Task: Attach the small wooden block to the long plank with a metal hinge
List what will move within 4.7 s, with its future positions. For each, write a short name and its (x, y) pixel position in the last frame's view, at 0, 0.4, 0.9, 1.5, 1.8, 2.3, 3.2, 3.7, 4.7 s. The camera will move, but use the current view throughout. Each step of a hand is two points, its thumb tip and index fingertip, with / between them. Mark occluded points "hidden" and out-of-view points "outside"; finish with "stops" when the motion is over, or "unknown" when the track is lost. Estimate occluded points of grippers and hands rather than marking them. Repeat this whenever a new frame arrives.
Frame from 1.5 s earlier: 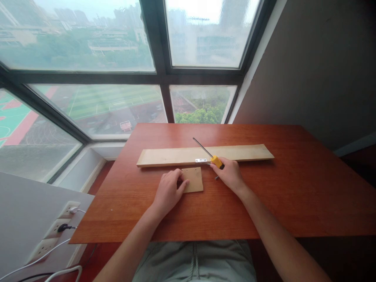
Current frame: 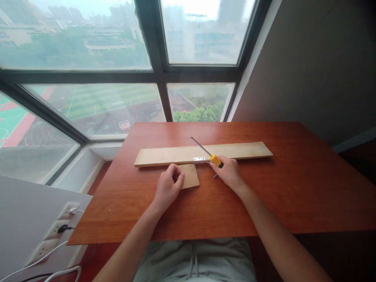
yellow and black screwdriver: (212, 157) (213, 156) (212, 156) (214, 155) (215, 155) (217, 153) (195, 154) (196, 154) (213, 171)
small wooden block: (187, 176) (187, 177) (187, 177) (195, 175) (200, 174) stops
left hand: (183, 174)/(179, 177) (183, 175)/(179, 178) (183, 177)/(180, 179) (191, 175)/(189, 177) (195, 174)/(192, 177) stops
right hand: (212, 163)/(215, 166) (211, 163)/(212, 165) (211, 164)/(211, 164) (211, 163)/(211, 164) (213, 162)/(214, 165) (212, 162)/(212, 163) (196, 162)/(199, 165) (196, 162)/(201, 164) (217, 177)/(218, 179)

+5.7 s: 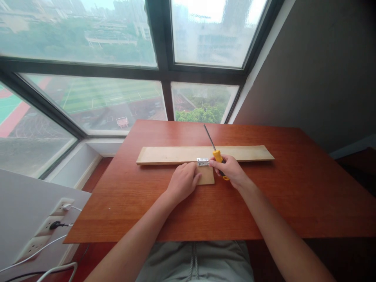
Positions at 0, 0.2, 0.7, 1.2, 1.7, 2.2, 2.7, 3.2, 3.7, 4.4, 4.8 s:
yellow and black screwdriver: (216, 153) (215, 153) (213, 154) (229, 154) (237, 151) (237, 157) (230, 158) (225, 156) (222, 150) (218, 146) (217, 147)
right hand: (208, 162)/(210, 163) (208, 163)/(210, 163) (211, 161)/(212, 161) (244, 159)/(242, 150) (248, 147)/(249, 138) (248, 149)/(247, 145) (237, 154)/(236, 149) (231, 151)/(230, 145) (221, 141)/(221, 136) (213, 138)/(216, 130) (216, 139)/(217, 132)

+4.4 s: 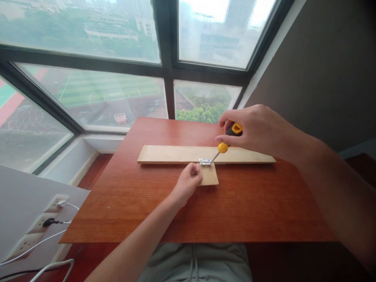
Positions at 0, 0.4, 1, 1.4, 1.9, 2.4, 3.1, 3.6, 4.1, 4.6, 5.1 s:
right hand: (219, 138)/(222, 131) (222, 139)/(223, 133) (228, 135)/(221, 128) (229, 131)/(224, 125) (227, 129)/(226, 125) (227, 132)/(225, 125) (228, 134)/(222, 122) (227, 133)/(221, 125) (227, 134)/(220, 124) (225, 131)/(222, 124) (222, 133)/(221, 125)

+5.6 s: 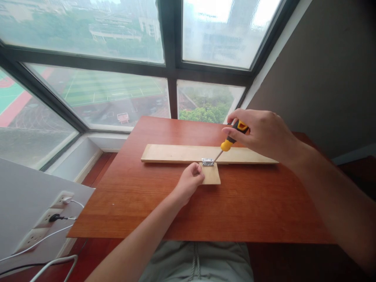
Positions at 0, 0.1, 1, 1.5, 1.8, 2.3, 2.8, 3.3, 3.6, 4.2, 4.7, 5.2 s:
yellow and black screwdriver: (227, 145) (227, 144) (226, 146) (225, 146) (225, 146) (225, 148) (227, 148) (228, 147) (230, 147) (223, 146) (222, 147) (218, 148)
right hand: (229, 131)/(229, 126) (233, 132)/(227, 125) (233, 136)/(223, 125) (229, 138)/(222, 124) (230, 138)/(223, 125) (229, 140)/(223, 127) (232, 140)/(226, 128) (228, 132)/(237, 131) (232, 127)/(244, 129) (229, 127)/(238, 128) (228, 129)/(234, 129) (223, 139)/(222, 132)

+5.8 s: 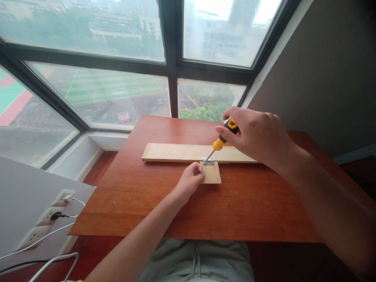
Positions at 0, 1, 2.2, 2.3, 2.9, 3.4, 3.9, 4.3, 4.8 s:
right hand: (222, 129)/(224, 122) (221, 138)/(212, 121) (223, 139)/(214, 125) (221, 138)/(216, 124) (218, 137)/(215, 123) (220, 136)/(219, 127) (220, 135)/(219, 127) (221, 134)/(220, 125) (219, 135)/(226, 131)

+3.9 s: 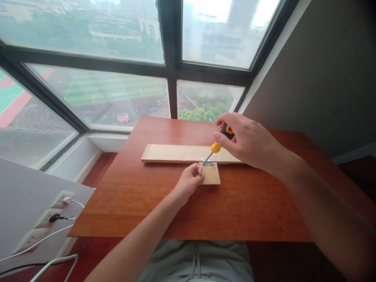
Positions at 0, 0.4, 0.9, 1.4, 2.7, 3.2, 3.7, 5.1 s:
yellow and black screwdriver: (216, 146) (217, 146) (218, 147) (228, 144) (226, 151) (227, 147) (226, 150) (220, 150)
right hand: (218, 136)/(217, 128) (219, 135)/(219, 126) (217, 136)/(225, 132) (233, 129)/(239, 131) (232, 143)/(225, 129) (233, 139)/(225, 124) (236, 142)/(225, 122) (223, 136)/(233, 134)

